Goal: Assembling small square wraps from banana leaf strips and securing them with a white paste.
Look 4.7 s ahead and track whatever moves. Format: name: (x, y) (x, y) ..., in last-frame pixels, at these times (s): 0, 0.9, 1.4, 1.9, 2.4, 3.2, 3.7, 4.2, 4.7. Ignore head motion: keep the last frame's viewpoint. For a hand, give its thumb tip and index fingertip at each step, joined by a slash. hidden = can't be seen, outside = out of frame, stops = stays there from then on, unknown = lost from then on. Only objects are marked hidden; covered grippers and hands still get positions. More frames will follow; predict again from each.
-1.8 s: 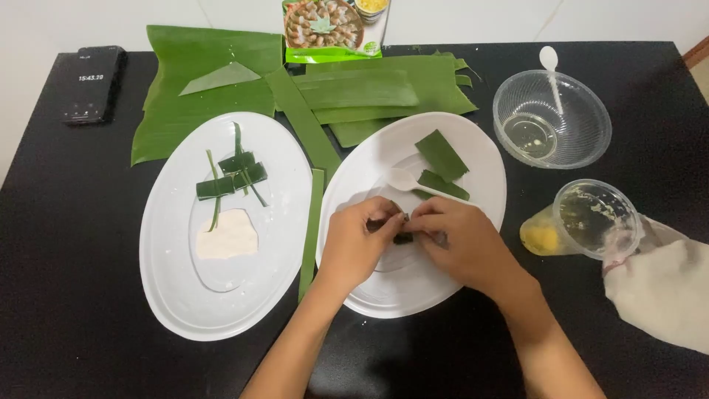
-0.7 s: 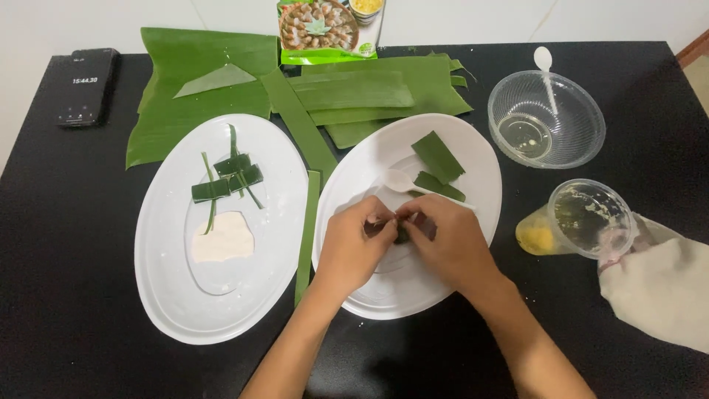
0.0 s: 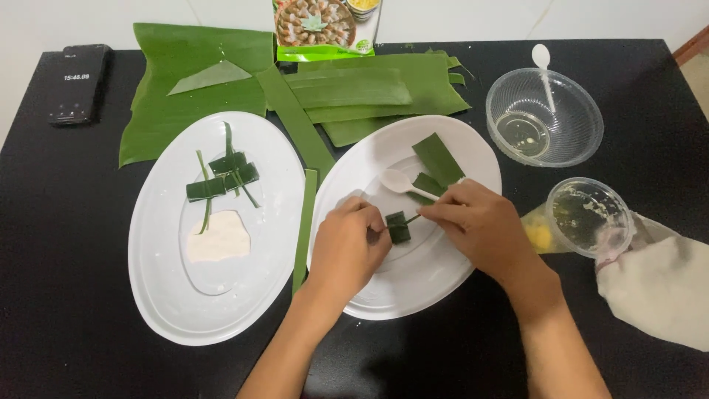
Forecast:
small tied banana leaf wrap: (398, 227) (389, 206) (388, 208) (401, 205) (400, 206) (400, 208) (382, 201) (220, 179) (220, 185)
left hand: (382, 232)/(381, 234) (366, 200)/(372, 201) (383, 205)/(366, 193) (397, 206)/(370, 185) (400, 214)/(370, 187) (401, 216)/(366, 194) (384, 205)/(350, 183) (202, 167)/(206, 167) (197, 203)/(215, 181)
right hand: (433, 215)/(424, 214) (432, 217)/(399, 214) (428, 219)/(395, 216) (408, 211)/(409, 212) (410, 209)/(409, 213) (410, 211)/(410, 215) (402, 212)/(400, 203) (415, 208)/(413, 183) (440, 196)/(437, 180)

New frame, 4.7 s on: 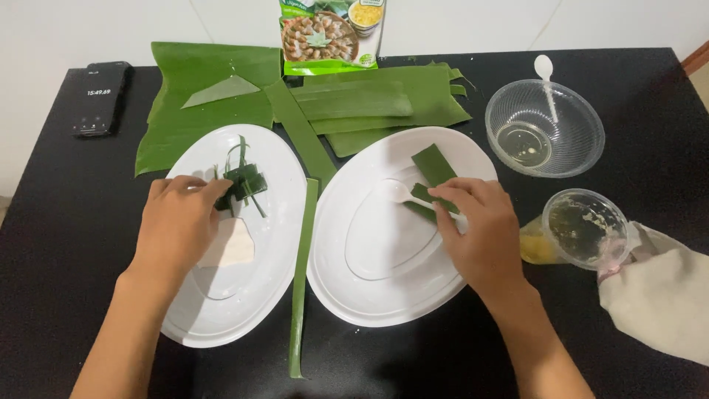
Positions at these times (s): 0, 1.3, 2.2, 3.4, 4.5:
white plastic spoon: (419, 202) (418, 199) (551, 141) (417, 232) (423, 220)
rectangular banana leaf piece: (435, 166) (355, 181) (388, 229) (383, 228) (381, 230)
left hand: (205, 210)/(222, 189) (332, 186)/(346, 192) (370, 225)/(361, 215) (351, 254)/(378, 229) (364, 255)/(379, 231)
right hand: (436, 205)/(433, 189) (428, 209)/(427, 196) (569, 147)/(565, 140) (436, 238)/(430, 232) (441, 225)/(434, 214)

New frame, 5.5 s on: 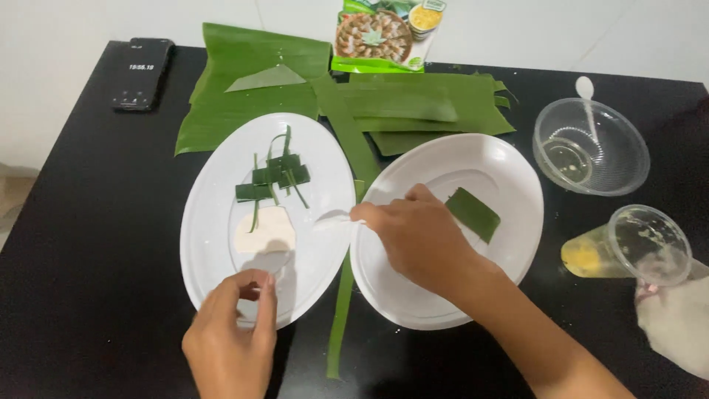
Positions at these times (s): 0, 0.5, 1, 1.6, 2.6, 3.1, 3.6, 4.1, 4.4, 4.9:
white plastic spoon: (346, 219) (292, 223) (291, 225) (289, 229) (306, 245) (455, 181) (487, 186) (499, 187) stops
small piece of white dough: hidden hidden hidden (280, 244) (282, 250) (291, 247) (425, 185) (453, 216) (455, 220) (465, 225)
left hand: (265, 281)/(266, 284) (282, 285)/(275, 274) (283, 279)/(278, 268) (283, 278)/(275, 267) (284, 265)/(272, 263) (297, 254)/(284, 246) (439, 187)/(437, 175) (474, 225)/(451, 194) (475, 230)/(449, 196) (471, 231)/(448, 193)
right hand: (406, 221)/(358, 217) (333, 209)/(294, 216) (319, 203)/(292, 226) (327, 196)/(297, 223) (326, 246)/(339, 255) (475, 191)/(467, 181) (490, 188)/(489, 175) (453, 222)/(453, 211) (457, 221)/(453, 216) (451, 233)/(452, 216)

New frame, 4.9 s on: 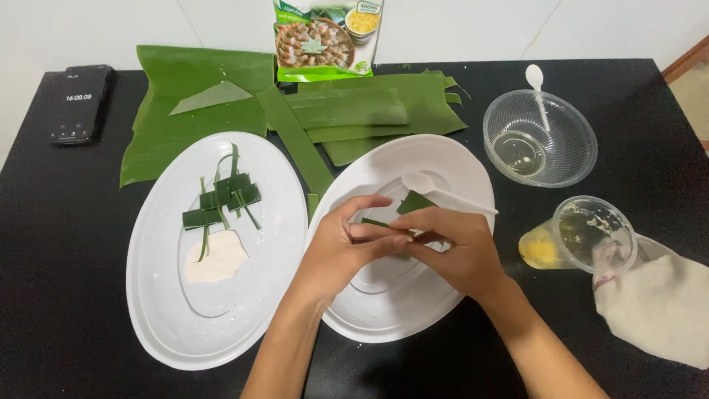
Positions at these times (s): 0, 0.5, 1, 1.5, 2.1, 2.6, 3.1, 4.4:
small piece of white dough: (409, 235) (400, 228) (392, 218) (396, 235) (405, 251) (400, 227) (394, 221) (403, 236)
left hand: (410, 243)/(392, 203) (402, 226)/(395, 220) (406, 224)/(397, 211) (412, 246)/(391, 209) (411, 248)/(390, 209) (405, 230)/(396, 216) (409, 229)/(401, 216) (406, 235)/(388, 204)
right hand: (396, 244)/(395, 227) (401, 226)/(396, 219) (405, 224)/(393, 214) (399, 237)/(395, 230) (397, 244)/(392, 235) (407, 228)/(400, 224) (402, 229)/(394, 221) (403, 233)/(395, 228)

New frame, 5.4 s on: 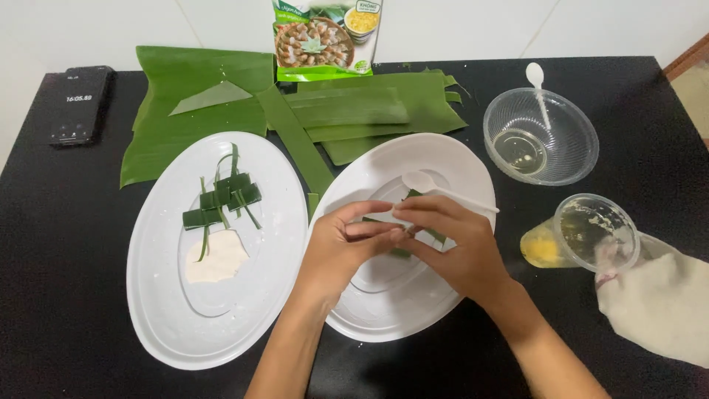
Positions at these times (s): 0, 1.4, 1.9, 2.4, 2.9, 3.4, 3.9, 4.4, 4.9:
small piece of white dough: (407, 228) (398, 230) (394, 222) (396, 236) (404, 251) (401, 240) (399, 230) (397, 221) (398, 242)
left hand: (411, 238)/(397, 208) (403, 232)/(395, 219) (406, 228)/(398, 217) (409, 244)/(394, 215) (413, 247)/(394, 211) (411, 249)/(392, 208) (402, 235)/(397, 226) (408, 229)/(401, 218) (413, 251)/(390, 213)
right hand: (396, 237)/(393, 217) (406, 229)/(398, 223) (405, 227)/(394, 226) (399, 241)/(391, 229) (399, 244)/(392, 235) (398, 244)/(391, 235) (409, 229)/(401, 224) (404, 229)/(395, 218) (402, 241)/(395, 234)

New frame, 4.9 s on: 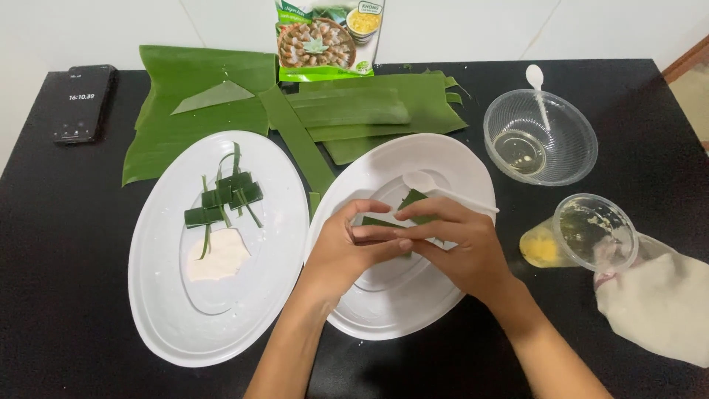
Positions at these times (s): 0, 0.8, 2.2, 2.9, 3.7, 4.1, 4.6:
small piece of white dough: (399, 241) hidden (408, 228) hidden hidden (401, 230) (397, 220)
left hand: (413, 249)/(390, 212) (413, 249)/(394, 210) (410, 235)/(398, 211) (412, 249)/(393, 211) (410, 243)/(387, 204) (405, 232)/(400, 223) (408, 232)/(401, 217)
right hand: (402, 240)/(396, 233) (399, 244)/(393, 233) (399, 236)/(395, 211) (399, 245)/(392, 232) (402, 240)/(395, 232) (409, 230)/(401, 225) (409, 226)/(397, 224)

